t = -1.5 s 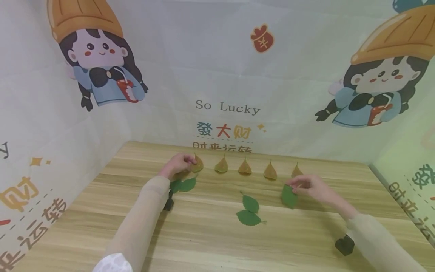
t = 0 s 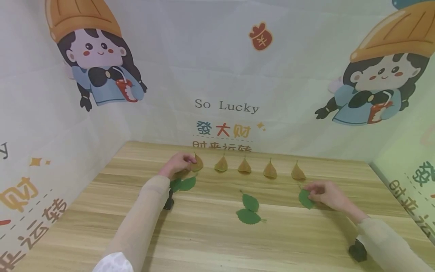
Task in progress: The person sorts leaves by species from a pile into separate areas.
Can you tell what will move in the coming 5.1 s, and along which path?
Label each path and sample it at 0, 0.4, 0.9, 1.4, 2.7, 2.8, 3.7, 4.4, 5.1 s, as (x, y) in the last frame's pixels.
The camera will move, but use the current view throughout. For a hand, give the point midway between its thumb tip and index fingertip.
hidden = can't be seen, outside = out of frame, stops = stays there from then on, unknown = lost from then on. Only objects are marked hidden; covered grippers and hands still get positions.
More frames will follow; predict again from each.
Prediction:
green leaf: (250, 202) (250, 202) (250, 202) (250, 202) (250, 202) (250, 202) (252, 203) (264, 201) (273, 200)
left hand: (190, 164) (190, 165) (190, 164) (190, 165) (214, 169) (217, 173) (240, 197) (250, 197) (258, 196)

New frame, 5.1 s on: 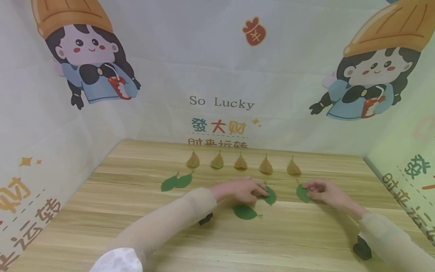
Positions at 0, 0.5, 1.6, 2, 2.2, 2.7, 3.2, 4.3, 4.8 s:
green leaf: (245, 212) (245, 212) (245, 212) (245, 212) (245, 212) (246, 210) (241, 198) (241, 193) (241, 193)
left hand: (254, 192) (254, 191) (256, 195) (244, 199) (238, 204) (237, 203) (231, 194) (231, 189) (231, 189)
right hand: (293, 187) (293, 185) (268, 194) (268, 194) (268, 194) (268, 194) (268, 194) (266, 192) (246, 191)

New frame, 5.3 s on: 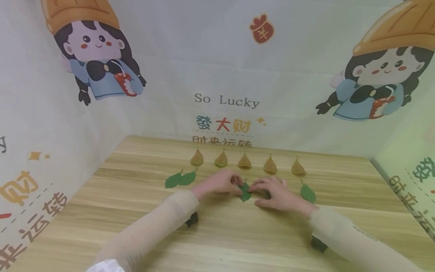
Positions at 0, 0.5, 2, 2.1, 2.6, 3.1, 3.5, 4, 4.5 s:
green leaf: (188, 178) (188, 178) (199, 183) (200, 183) (208, 187) (213, 188) stops
left hand: (235, 186) (213, 169) (197, 178) (198, 178) (205, 181) (210, 183) stops
right hand: (244, 192) (244, 192) (243, 192) (244, 193) (243, 192) (243, 192) (243, 191) (225, 189) (218, 192)

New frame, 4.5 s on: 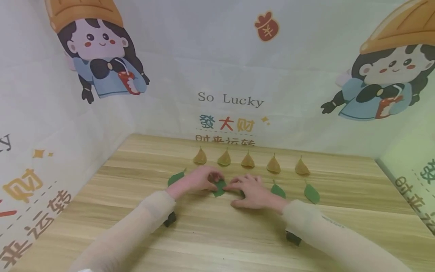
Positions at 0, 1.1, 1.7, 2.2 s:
green leaf: (176, 178) (179, 181) (190, 183) (192, 182)
left hand: (216, 180) (177, 176) (188, 177) (189, 177)

